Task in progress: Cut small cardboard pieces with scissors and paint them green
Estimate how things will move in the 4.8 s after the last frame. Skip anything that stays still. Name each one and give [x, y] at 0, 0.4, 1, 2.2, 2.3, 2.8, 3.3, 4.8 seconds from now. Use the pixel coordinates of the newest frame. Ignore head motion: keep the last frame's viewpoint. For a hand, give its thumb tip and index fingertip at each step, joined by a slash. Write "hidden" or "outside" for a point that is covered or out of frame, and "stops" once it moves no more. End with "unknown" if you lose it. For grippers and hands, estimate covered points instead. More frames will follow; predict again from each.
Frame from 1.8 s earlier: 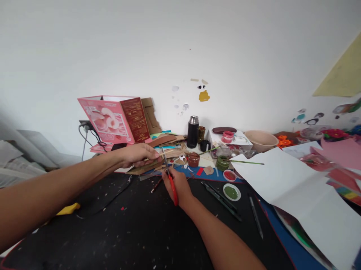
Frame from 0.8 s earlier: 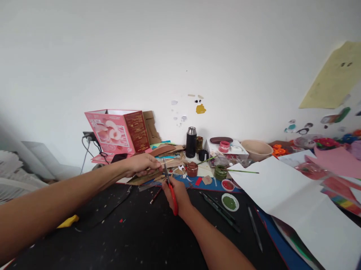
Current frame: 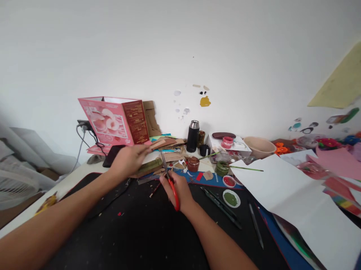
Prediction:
scissors with red and yellow handles: [172, 186] [159, 194] [172, 201] [164, 220] stops
thin wooden stick: [157, 144] [146, 146] [140, 147] [163, 168] [162, 168] [162, 168] [163, 170] [168, 174]
left hand: [148, 151]/[149, 153] [143, 153]/[147, 154] [137, 154]/[143, 155] [154, 169]/[158, 170] [154, 169]/[157, 170] [156, 170]/[155, 171] [158, 172]/[156, 172] [163, 174]/[161, 177]
right hand: [161, 177]/[161, 181] [147, 191]/[151, 191] [164, 204]/[169, 195] [165, 170]/[167, 170] [164, 170]/[165, 172] [164, 170]/[166, 171] [163, 172]/[165, 174] [170, 174]/[171, 176]

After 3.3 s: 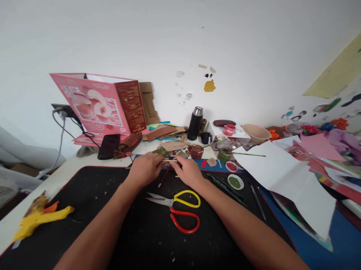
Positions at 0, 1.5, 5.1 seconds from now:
right hand: [170, 162]/[172, 163] [176, 162]/[176, 165] [179, 156]/[180, 166]

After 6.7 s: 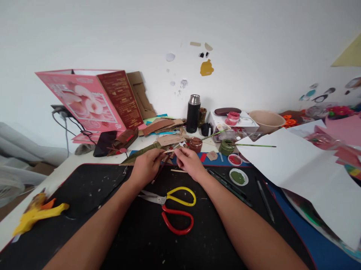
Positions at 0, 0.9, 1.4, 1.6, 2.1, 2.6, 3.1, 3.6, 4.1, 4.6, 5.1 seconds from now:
thin wooden stick: [170, 151] [173, 162] [175, 168] stops
broken wooden stick piece: hidden [186, 147] [173, 149] [170, 152] [170, 153] [172, 155] [168, 150] [172, 154] [171, 152] [172, 150] [191, 136]
left hand: [164, 154]/[167, 154] [181, 166]/[182, 167] [170, 148]/[171, 147] [172, 152]/[168, 153] [170, 153]/[167, 157] [172, 153]/[173, 151] [166, 150]/[166, 151] [170, 154]/[169, 156] [169, 152]/[168, 150] [167, 150]/[167, 144] [169, 164]/[171, 167]
right hand: [173, 148]/[174, 157] [186, 138]/[185, 151] [175, 148]/[177, 153] [172, 151]/[174, 156] [173, 149]/[176, 160] [174, 146]/[177, 164] [176, 146]/[176, 156] [173, 149]/[175, 158] [175, 147]/[178, 157] [177, 145]/[180, 155] [195, 133]/[194, 143]

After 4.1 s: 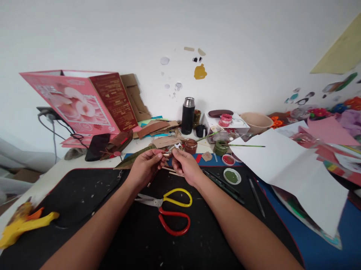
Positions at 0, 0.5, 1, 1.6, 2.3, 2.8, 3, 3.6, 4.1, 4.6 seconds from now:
thin wooden stick: [169, 170] [169, 170] [169, 170] [168, 162] [166, 152] [169, 156] [171, 158] [169, 156] [168, 156] [156, 147]
broken wooden stick piece: [167, 154] [168, 152] [187, 138] [187, 137] hidden hidden hidden hidden hidden hidden
left hand: [165, 155]/[164, 153] [163, 153]/[163, 147] [165, 167]/[167, 169] [183, 162]/[188, 160] [165, 153]/[165, 150] [169, 157]/[165, 166] [173, 158]/[167, 168] [169, 154]/[167, 161] [169, 156]/[164, 164] [159, 148]/[154, 152]
right hand: [171, 149]/[174, 160] [172, 148]/[176, 157] [190, 136]/[189, 145] [191, 135]/[189, 144] [171, 150]/[174, 157] [172, 149]/[175, 161] [172, 148]/[175, 159] [169, 150]/[173, 162] [169, 151]/[175, 161] [173, 148]/[174, 156]

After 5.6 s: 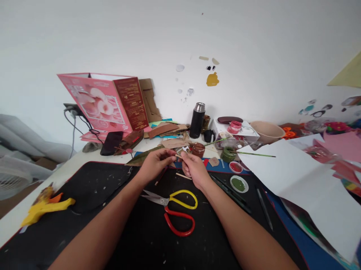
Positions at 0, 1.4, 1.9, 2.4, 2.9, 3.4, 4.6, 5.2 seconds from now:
short wooden stick: [183, 176] [183, 176] [183, 176] [183, 176] [183, 176] [183, 176] [182, 164] [180, 165]
left hand: [177, 157]/[176, 155] [170, 154]/[168, 157] [177, 164]/[175, 168] [179, 166]/[177, 170] [180, 166]/[179, 154] [175, 160]/[173, 150] [178, 164]/[180, 154] [179, 163]/[180, 153]
right hand: [180, 151]/[183, 162] [177, 154]/[178, 164] [178, 154]/[179, 163] [178, 153]/[179, 161] [178, 153]/[181, 161] [176, 158]/[179, 164] [179, 153]/[182, 161] [177, 154]/[180, 162]

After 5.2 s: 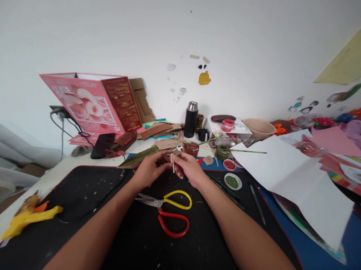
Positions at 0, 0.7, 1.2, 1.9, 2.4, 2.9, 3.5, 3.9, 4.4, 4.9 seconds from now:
thin wooden stick: [171, 158] [173, 161] [173, 162] [174, 154] [173, 155] [174, 154] [177, 153] [185, 148] [183, 149] [181, 150]
short wooden stick: [174, 165] [172, 167] [173, 166] [172, 163] [171, 162] [172, 161] [171, 162] [180, 155] [179, 156] [176, 157]
left hand: [172, 164]/[174, 153] [174, 168]/[176, 153] [176, 173]/[176, 152] [175, 170]/[176, 149] [174, 170]/[175, 150] [173, 168]/[175, 151] [171, 167]/[176, 154] [145, 144]/[144, 137] [126, 138]/[126, 134] [119, 136]/[119, 132]
right hand: [170, 154]/[174, 162] [171, 155]/[175, 162] [171, 155]/[178, 162] [170, 155]/[176, 163] [168, 157]/[175, 164] [169, 156]/[175, 163] [169, 157]/[174, 163] [178, 148]/[183, 156] [177, 149]/[181, 156] [175, 151]/[180, 158]

